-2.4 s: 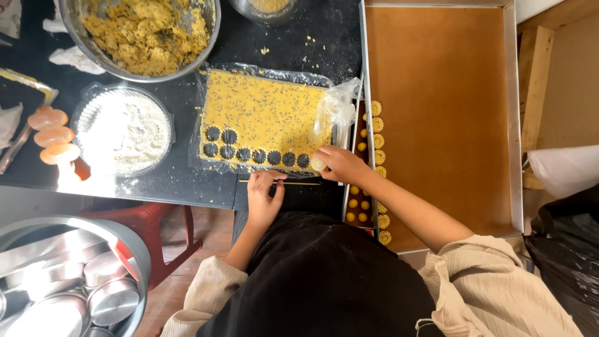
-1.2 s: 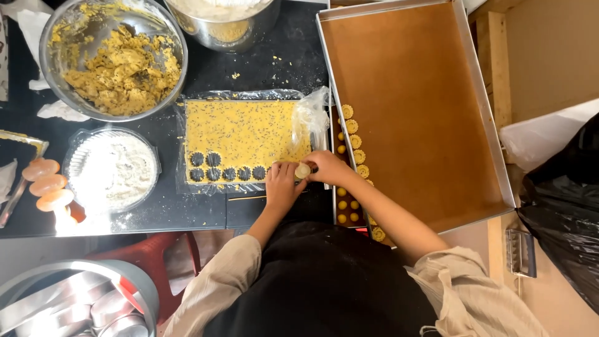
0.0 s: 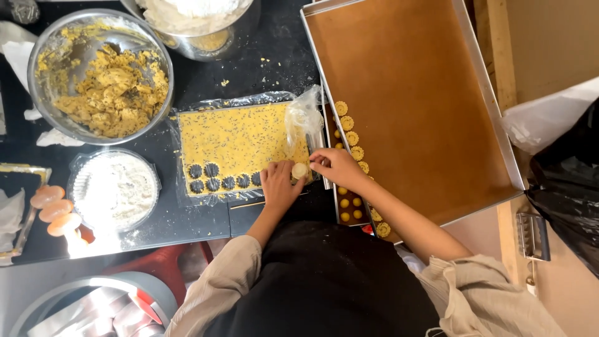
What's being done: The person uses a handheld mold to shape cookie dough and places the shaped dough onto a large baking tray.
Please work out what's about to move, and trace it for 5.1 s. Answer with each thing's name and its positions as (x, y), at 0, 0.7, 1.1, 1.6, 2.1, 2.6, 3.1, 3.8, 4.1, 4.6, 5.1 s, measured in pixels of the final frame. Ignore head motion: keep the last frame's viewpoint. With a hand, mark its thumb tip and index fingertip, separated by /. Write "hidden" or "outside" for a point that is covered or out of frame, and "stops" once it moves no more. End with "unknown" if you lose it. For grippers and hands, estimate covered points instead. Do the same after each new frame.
cream plastic cookie mold: (299, 170) (311, 211) (309, 216) (304, 215) (305, 213) (306, 212) (314, 218) (314, 223) (317, 224) (309, 229) (309, 235)
round fluted dough cookie: hidden (317, 216) (317, 221) (314, 220) (325, 223) (330, 216) (339, 218) (336, 218) (335, 217) (325, 226) (323, 231)
left hand: (305, 177)/(294, 165) (292, 198)/(320, 198) (290, 202)/(317, 202) (283, 205)/(306, 201) (283, 206)/(306, 187) (296, 221)/(296, 196) (319, 236)/(299, 211) (323, 237)/(302, 227) (325, 238)/(305, 230) (312, 244)/(316, 249) (313, 251)/(326, 256)
right hand: (311, 167)/(311, 160) (304, 227)/(309, 191) (304, 224)/(310, 193) (302, 222)/(304, 195) (315, 231)/(332, 200) (316, 222)/(327, 195) (329, 221)/(335, 189) (327, 221)/(322, 193) (336, 217)/(324, 192) (328, 221)/(314, 202) (320, 223)/(304, 206)

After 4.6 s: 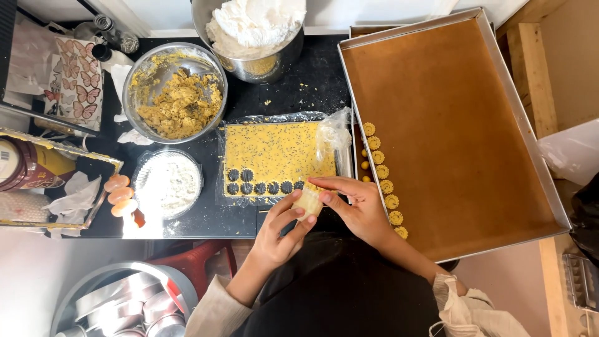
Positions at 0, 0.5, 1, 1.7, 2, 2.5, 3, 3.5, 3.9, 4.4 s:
cream plastic cookie mold: (308, 202) (306, 206) (308, 200) (306, 182) (312, 185) (295, 195) (282, 194) (265, 186) (279, 179) (311, 174)
round fluted dough cookie: (314, 188) (310, 189) (311, 183) (317, 167) (321, 166) (327, 168) (370, 109) (365, 113) (367, 115) (362, 107)
left hand: (312, 220)/(312, 219) (310, 222)/(318, 223) (299, 215)/(319, 215) (320, 197)/(297, 169) (322, 194)/(304, 175) (298, 210)/(282, 185) (267, 199)/(282, 178) (255, 189)/(267, 173) (268, 181)/(280, 167) (300, 173)/(311, 157)
right hand: (323, 194)/(314, 180) (316, 196)/(306, 183) (313, 188)/(303, 178) (324, 169)/(315, 164) (330, 173)/(321, 163) (345, 162)/(331, 159) (369, 107)/(372, 98) (364, 112)/(365, 106) (368, 114)/(367, 107) (338, 160)/(330, 150)

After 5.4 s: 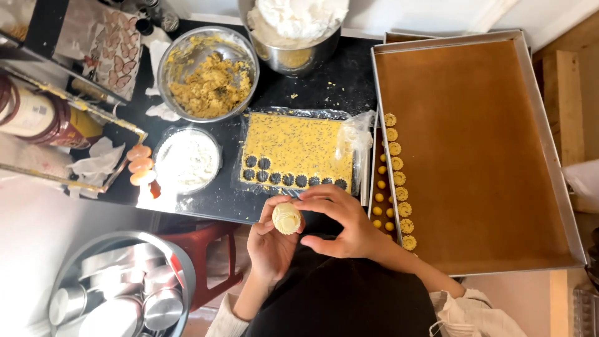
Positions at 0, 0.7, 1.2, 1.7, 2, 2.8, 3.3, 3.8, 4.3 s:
cream plastic cookie mold: (286, 218) (248, 223) (201, 181) (200, 183) (194, 159) (190, 167) (186, 151) (187, 152) (178, 159)
left hand: (269, 221)/(285, 198) (241, 223)/(261, 210) (193, 214)/(213, 203) (187, 190)/(190, 188) (193, 192)/(195, 188) (191, 191)/(197, 189) (193, 193)/(199, 190) stops
right hand: (305, 239)/(299, 206) (252, 236)/(236, 210) (200, 191)/(195, 172) (205, 179)/(202, 175) (193, 170)/(191, 153) (189, 176)/(184, 161) (188, 143)/(179, 145) (186, 162)/(186, 150) (182, 165)/(174, 151)

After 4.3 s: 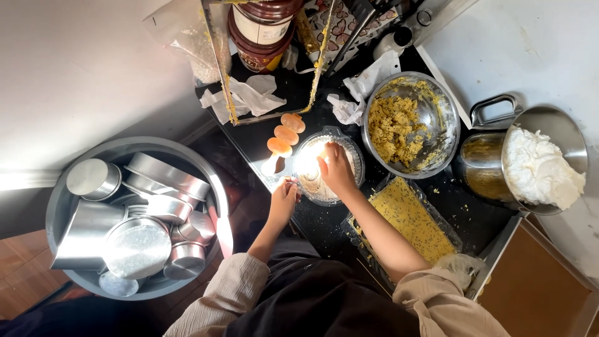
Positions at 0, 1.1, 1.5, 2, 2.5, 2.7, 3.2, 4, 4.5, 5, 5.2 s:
cream plastic cookie mold: (321, 152) (369, 167) (368, 166) (389, 194) (386, 192) (387, 191) (384, 192) (384, 191) stops
left hand: (295, 184)/(298, 183) (284, 196)/(283, 191) (284, 201)/(286, 198) (289, 204)/(290, 202) (288, 206)/(290, 203) (287, 206)/(290, 203) (287, 206)/(289, 204) (326, 207)/(329, 200) (381, 199)/(384, 183) stops
right hand: (318, 159)/(325, 144) (385, 164)/(367, 154) (361, 173)/(363, 160) (382, 199)/(390, 187) (380, 197)/(388, 183) (380, 198)/(388, 184) (378, 199)/(385, 185) (379, 201)/(383, 186) (382, 193)/(384, 188) stops

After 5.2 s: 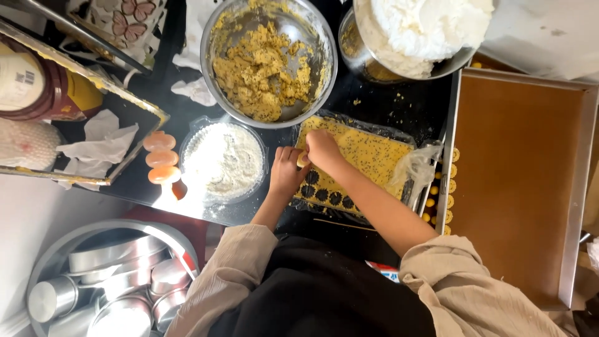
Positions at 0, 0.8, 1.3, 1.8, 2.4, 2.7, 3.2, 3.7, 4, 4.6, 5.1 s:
cream plastic cookie mold: (303, 159) (333, 214) (375, 278) (418, 292) (496, 319) (513, 330) outside (492, 335) (482, 326) (492, 326) outside
round fluted dough cookie: hidden (337, 213) (376, 276) (419, 290) (510, 318) (529, 331) outside outside (483, 327) (501, 331) outside
left hand: (309, 165)/(302, 151) (314, 193)/(330, 195) (360, 248)/(385, 262) (403, 265)/(422, 286) (486, 317)/(496, 297) (496, 336)/(497, 304) outside/(487, 324) (462, 303)/(468, 304) (448, 290)/(461, 296) (463, 307)/(470, 307) outside
right hand: (305, 159)/(310, 150) (337, 244)/(362, 205) (373, 290)/(400, 274) (420, 303)/(452, 292) outside/(549, 318) outside/(556, 332) outside outside outside outside/(538, 320) outside

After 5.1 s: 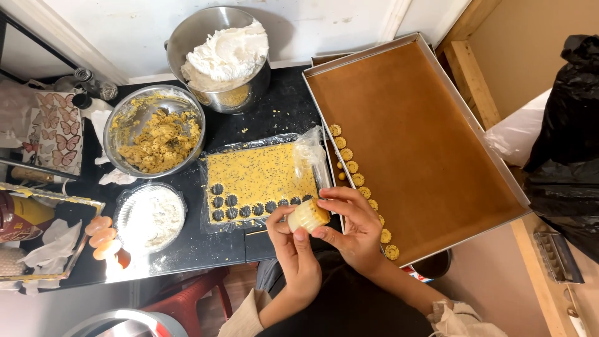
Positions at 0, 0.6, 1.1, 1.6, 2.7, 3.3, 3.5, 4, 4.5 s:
cream plastic cookie mold: (305, 218) (302, 224) (305, 228) (307, 234) (299, 212) (307, 219) (307, 221) (311, 239) (312, 242)
round fluted dough cookie: (319, 211) (317, 216) (319, 218) (319, 222) (313, 204) (322, 211) (322, 212) (323, 224) (320, 227)
left hand: (298, 230)/(302, 223) (300, 237)/(300, 228) (310, 241)/(299, 236) (318, 243)/(302, 242) (293, 224)/(287, 217) (305, 234)/(302, 235) (307, 236)/(301, 237) (321, 251)/(306, 251) (317, 254)/(306, 256)
right hand: (315, 233)/(322, 202) (321, 232)/(321, 205) (323, 232)/(320, 206) (323, 238)/(321, 210) (309, 229)/(318, 199) (321, 228)/(324, 206) (323, 230)/(326, 206) (327, 243)/(326, 217) (334, 251)/(327, 216)

